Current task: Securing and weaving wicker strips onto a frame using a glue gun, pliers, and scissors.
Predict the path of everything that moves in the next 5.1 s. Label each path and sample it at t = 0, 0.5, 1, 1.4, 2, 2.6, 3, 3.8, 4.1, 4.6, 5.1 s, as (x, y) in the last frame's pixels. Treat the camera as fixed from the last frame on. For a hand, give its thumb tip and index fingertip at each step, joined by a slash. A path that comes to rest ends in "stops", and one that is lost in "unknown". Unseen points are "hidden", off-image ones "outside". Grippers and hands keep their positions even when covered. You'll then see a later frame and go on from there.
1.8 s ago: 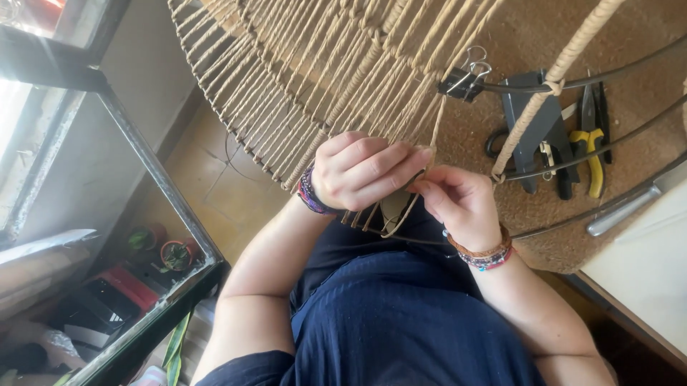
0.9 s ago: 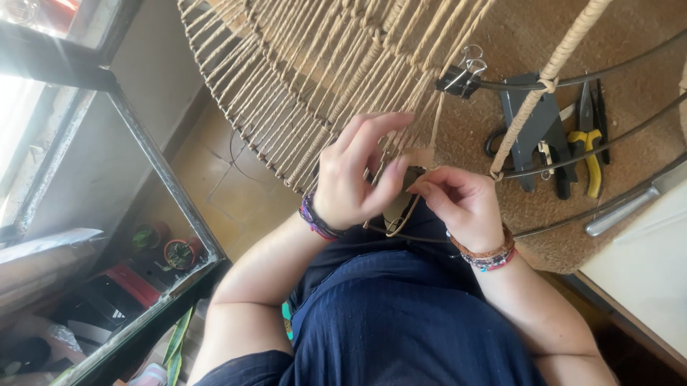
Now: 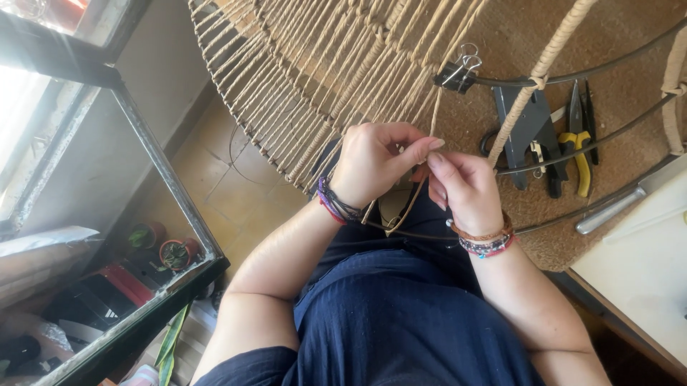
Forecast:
black-handled scissors: (491, 140) (491, 140) (491, 140) (491, 140) (491, 140) (491, 140) (491, 140) (491, 140) (491, 140) (564, 211) (538, 240)
tan wicker strand: (427, 161) (428, 160) (424, 157) (429, 158) (426, 153) (427, 153) (431, 147) (422, 149) (425, 148) (437, 160) (437, 160)
left hand: (431, 142)/(425, 151) (428, 139)/(424, 151) (429, 123)/(424, 147) (423, 152)/(424, 139) (435, 159)/(426, 135) (424, 162)/(413, 143) (383, 143)/(391, 188) (422, 164)/(416, 152) (427, 170)/(415, 132) (517, 252)/(527, 241) (531, 226)/(542, 213)
right hand: (433, 151)/(430, 186) (429, 153)/(426, 177) (422, 158)/(420, 169) (424, 176)/(417, 187) (417, 174)/(411, 178) (430, 130)/(432, 137) (433, 130)/(435, 137) (501, 192)/(494, 187) (486, 185)/(503, 155) (567, 244)/(555, 224) (538, 278)/(543, 248)

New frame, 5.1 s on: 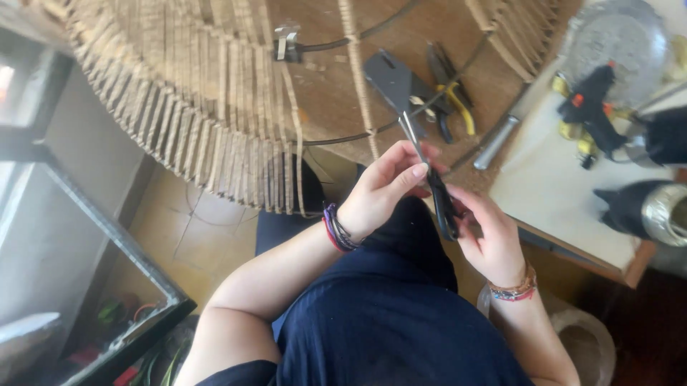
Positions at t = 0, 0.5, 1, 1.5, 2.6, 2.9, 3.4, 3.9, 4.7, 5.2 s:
black-handled scissors: (430, 177) (378, 167) (381, 108) (367, 88) (349, 151) (349, 150) (350, 150) (447, 182) (395, 116) (401, 115)
black and orange glue gun: (590, 103) (590, 103) (590, 103) (590, 103) (590, 103) (590, 103) (590, 103) (590, 103) (590, 103) (615, 104)
tan wicker strand: (298, 127) (298, 127) (327, 128) (333, 130) (337, 124) (337, 123) (338, 123) (337, 128) (319, 116) (323, 114)
left hand: (424, 166)/(434, 154) (306, 137)/(295, 113) (334, 137)/(323, 114) (343, 141)/(333, 117) (343, 137)/(335, 117) (345, 137)/(336, 117) (345, 138)/(335, 117) (338, 149)/(330, 120) (321, 138)/(306, 110) (354, 147)/(358, 116)
right hand: (457, 216)/(449, 187) (404, 194)/(371, 177) (365, 136)/(378, 115) (344, 115)/(365, 93) (350, 190)/(356, 168) (350, 186)/(355, 167) (351, 186)/(354, 171) (450, 231)/(447, 195) (410, 141)/(402, 134) (618, 132)/(652, 100)

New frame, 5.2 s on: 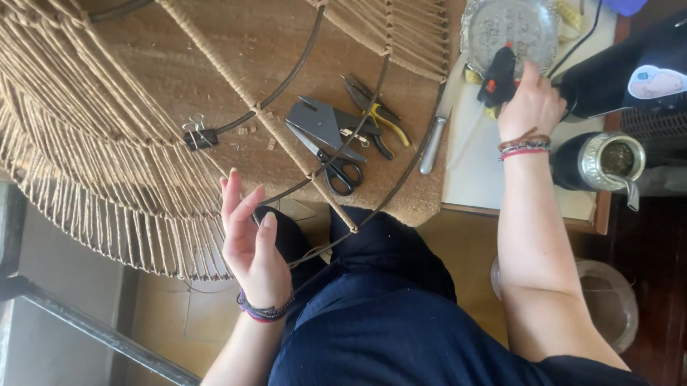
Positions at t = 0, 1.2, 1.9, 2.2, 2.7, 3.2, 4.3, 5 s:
black and orange glue gun: (500, 77) (424, 183) (326, 227) (329, 223) (372, 179) (344, 176) (315, 181) (312, 181)
left hand: (274, 222)/(263, 195) (392, 204)/(375, 177) (372, 270)/(340, 246) (338, 288)/(336, 267) (238, 233)/(212, 210) (254, 215)/(245, 191) (254, 226)/(243, 199) (254, 226)/(243, 198)
right hand: (513, 100)/(526, 66) (401, 213)/(405, 208) (351, 231)/(336, 208) (371, 235)/(386, 222) (385, 200)/(369, 190) (351, 196)/(333, 183) (330, 191)/(331, 169) (329, 191)/(328, 169)

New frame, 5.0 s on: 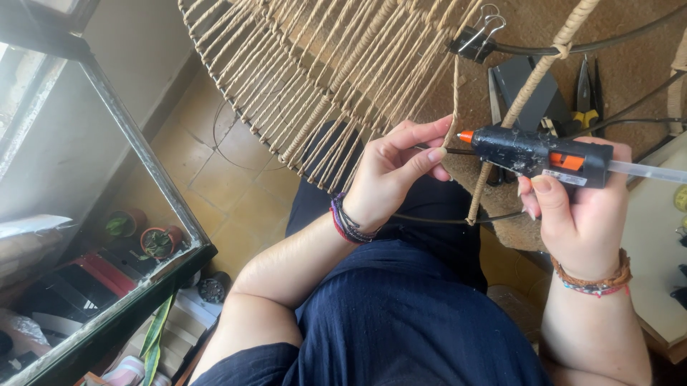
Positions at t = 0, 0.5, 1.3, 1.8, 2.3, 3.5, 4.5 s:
black and orange glue gun: (540, 155) (541, 150) (528, 164) (533, 158) (532, 155) outside outside
tan wicker strand: (450, 134) (450, 132) (448, 130) (451, 128) (453, 128) (470, 130) (479, 141)
left hand: (439, 155)/(451, 122) (438, 156)/(450, 123) (438, 152)/(448, 119) (439, 153)/(448, 117) (440, 156)/(450, 121) (478, 147)/(476, 114) (478, 130)/(497, 123)
right hand: (539, 176)/(570, 156) (539, 169)/(574, 147) (525, 181)/(560, 158) (529, 176)/(564, 153) (528, 177)/(560, 155) (455, 166)/(463, 165) (472, 174)/(464, 184)

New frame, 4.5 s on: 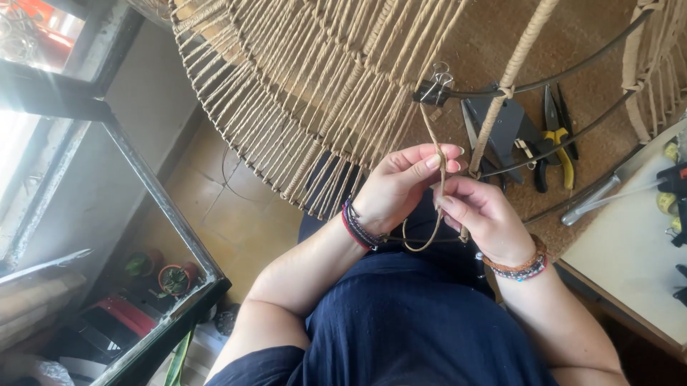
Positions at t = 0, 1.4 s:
tan wicker strand: (442, 166) (425, 175)
left hand: (439, 158)/(455, 150) (438, 156)/(413, 178)
right hand: (442, 196)/(436, 206) (425, 198)/(423, 199)

